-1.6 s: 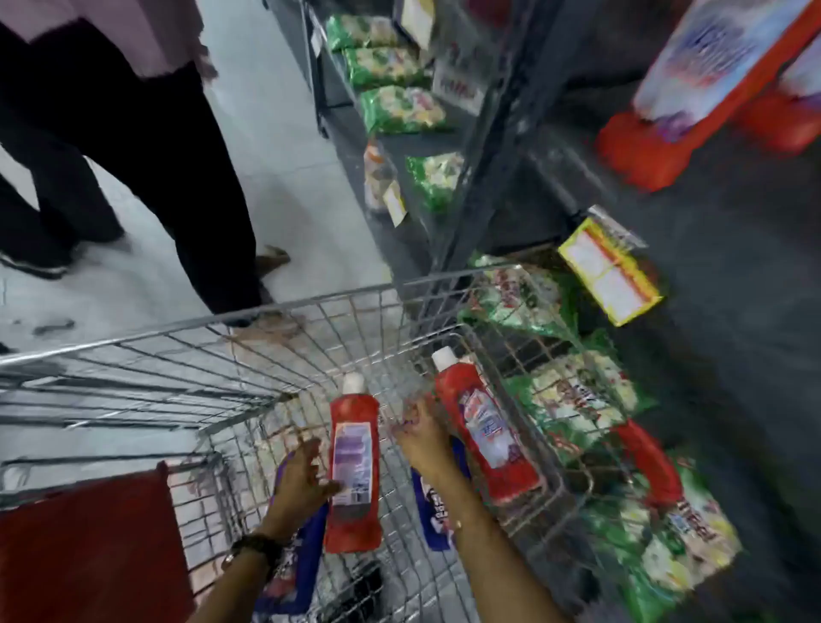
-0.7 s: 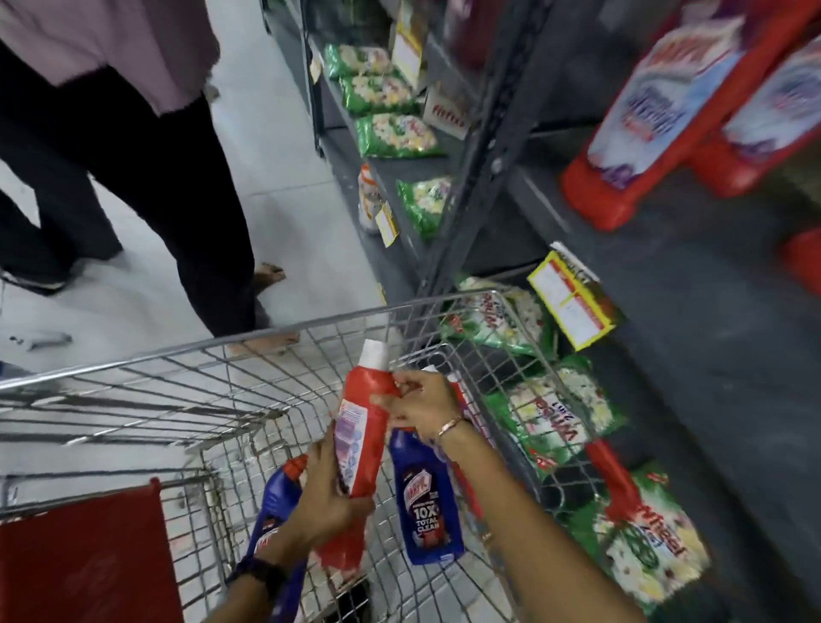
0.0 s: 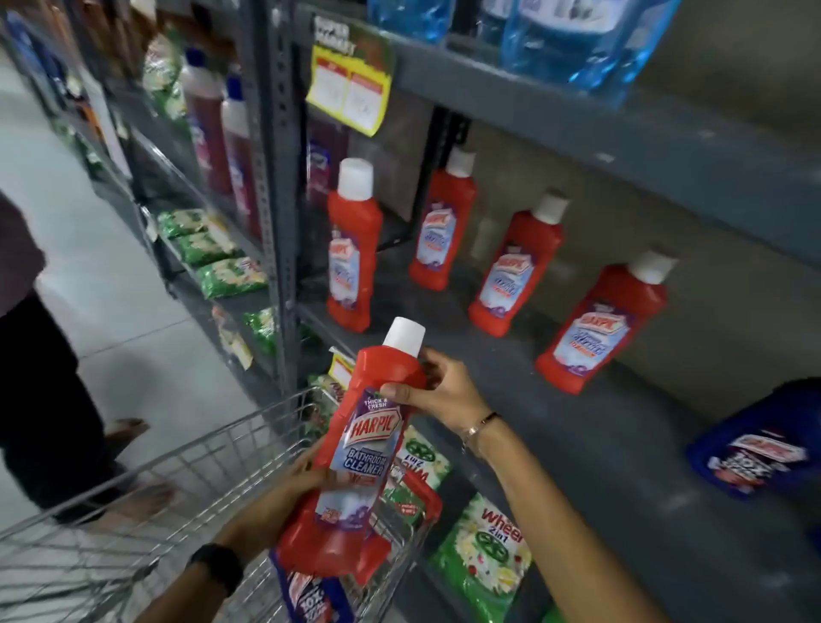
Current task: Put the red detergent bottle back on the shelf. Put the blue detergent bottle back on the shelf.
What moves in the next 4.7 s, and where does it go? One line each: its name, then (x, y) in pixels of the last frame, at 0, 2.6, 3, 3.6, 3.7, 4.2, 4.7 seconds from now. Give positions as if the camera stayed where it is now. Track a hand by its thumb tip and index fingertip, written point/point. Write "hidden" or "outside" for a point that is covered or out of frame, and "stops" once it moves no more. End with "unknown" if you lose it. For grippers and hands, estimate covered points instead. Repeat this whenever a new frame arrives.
red Harpic bottle with white cap: (359, 456) (459, 305) stops
red Harpic bottle with white cap: (373, 555) (334, 524) (329, 470) (546, 370) (561, 369) (567, 377) (567, 377)
left hand: (351, 509)/(364, 454) (314, 496)/(297, 470) (319, 457)/(317, 418) (542, 355)/(548, 284) (558, 359)/(562, 292) (576, 361)/(574, 302) (258, 525)/(246, 507)
right hand: (384, 393)/(395, 364) (327, 554)/(343, 522) (311, 517)/(335, 484) (506, 416)/(548, 405) (523, 416)/(567, 401) (524, 413)/(571, 401) (346, 455)/(365, 443)

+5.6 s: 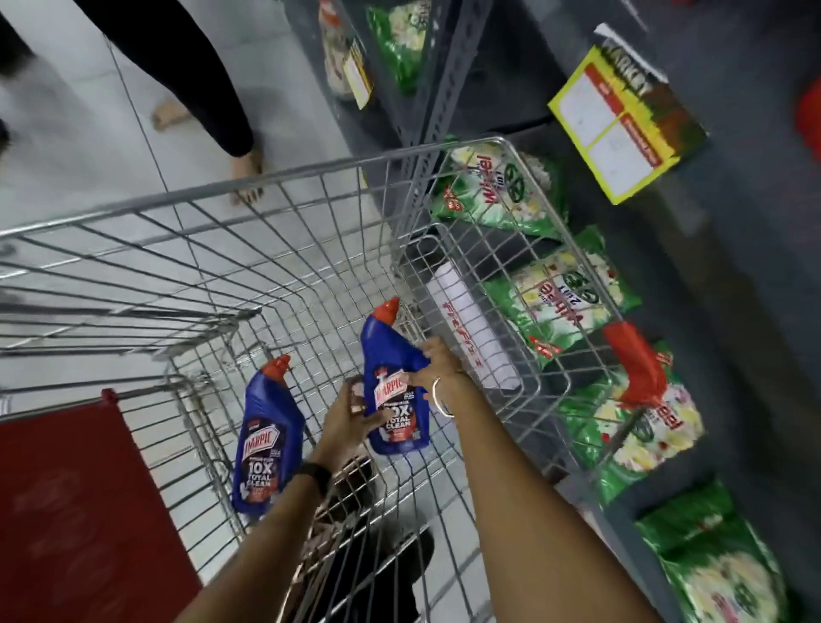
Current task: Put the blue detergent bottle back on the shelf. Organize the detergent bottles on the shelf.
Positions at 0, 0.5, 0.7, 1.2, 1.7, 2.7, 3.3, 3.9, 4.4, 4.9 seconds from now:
blue Harpic bottle with orange cap: (394, 385) (575, 314) outside hidden hidden hidden hidden hidden hidden hidden
blue Harpic bottle with orange cap: (267, 439) (267, 439) (267, 439) (267, 439) (267, 439) (267, 439) (273, 443) (438, 399) hidden outside
left hand: (388, 416)/(371, 382) (498, 361)/(496, 277) outside unknown
right hand: (400, 381)/(417, 353) (565, 328)/(636, 292) unknown

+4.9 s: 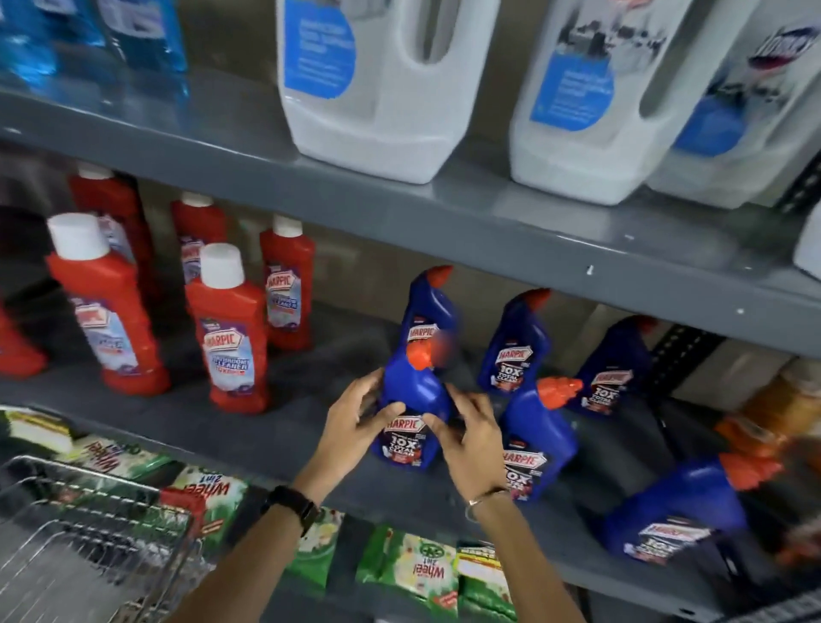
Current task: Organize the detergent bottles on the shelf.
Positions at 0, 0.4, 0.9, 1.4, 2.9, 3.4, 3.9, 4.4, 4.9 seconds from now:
blue Harpic bottle with orange cap: (534, 443) (534, 443) (525, 449) (525, 453) (537, 463) stops
left hand: (405, 409)/(392, 374) (477, 515)/(477, 479) (510, 496)/(496, 443) (513, 501)/(496, 441) (388, 448)/(379, 400) (388, 450)/(377, 401) (225, 426)/(205, 389) (222, 385)/(214, 352) (211, 392)/(209, 361)
right hand: (430, 413)/(446, 379) (531, 533)/(550, 501) (528, 501)/(542, 473) (528, 505)/(543, 474) (405, 466)/(435, 445) (407, 468)/(435, 443) (303, 519)/(293, 485) (245, 401)/(274, 379) (240, 410)/(262, 391)

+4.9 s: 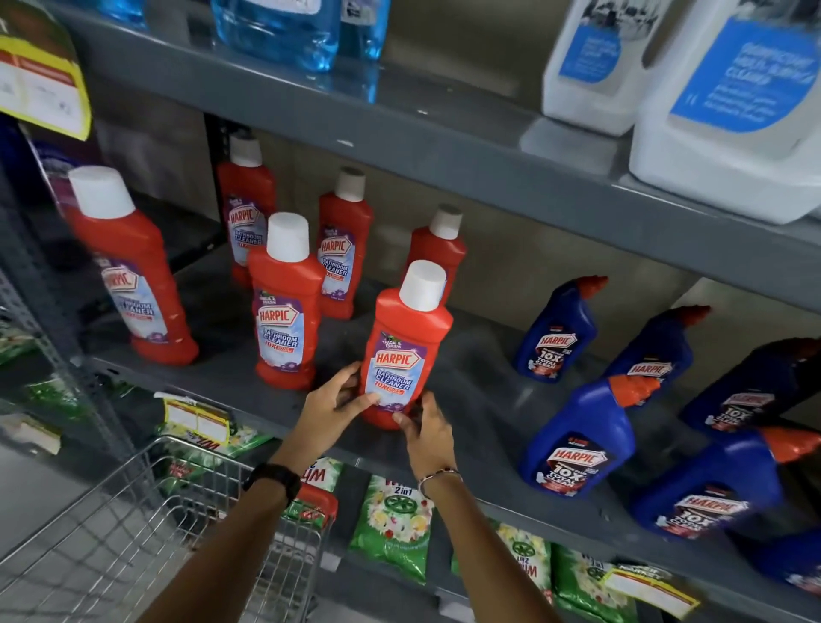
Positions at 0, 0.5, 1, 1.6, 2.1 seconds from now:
left hand: (376, 395)/(363, 361) (375, 399)/(367, 365) (262, 349)/(248, 315) (255, 361)/(251, 333) (251, 365)/(250, 334)
right hand: (396, 412)/(412, 393) (394, 415)/(410, 396) (289, 377)/(319, 344) (277, 376)/(300, 361) (278, 379)/(299, 362)

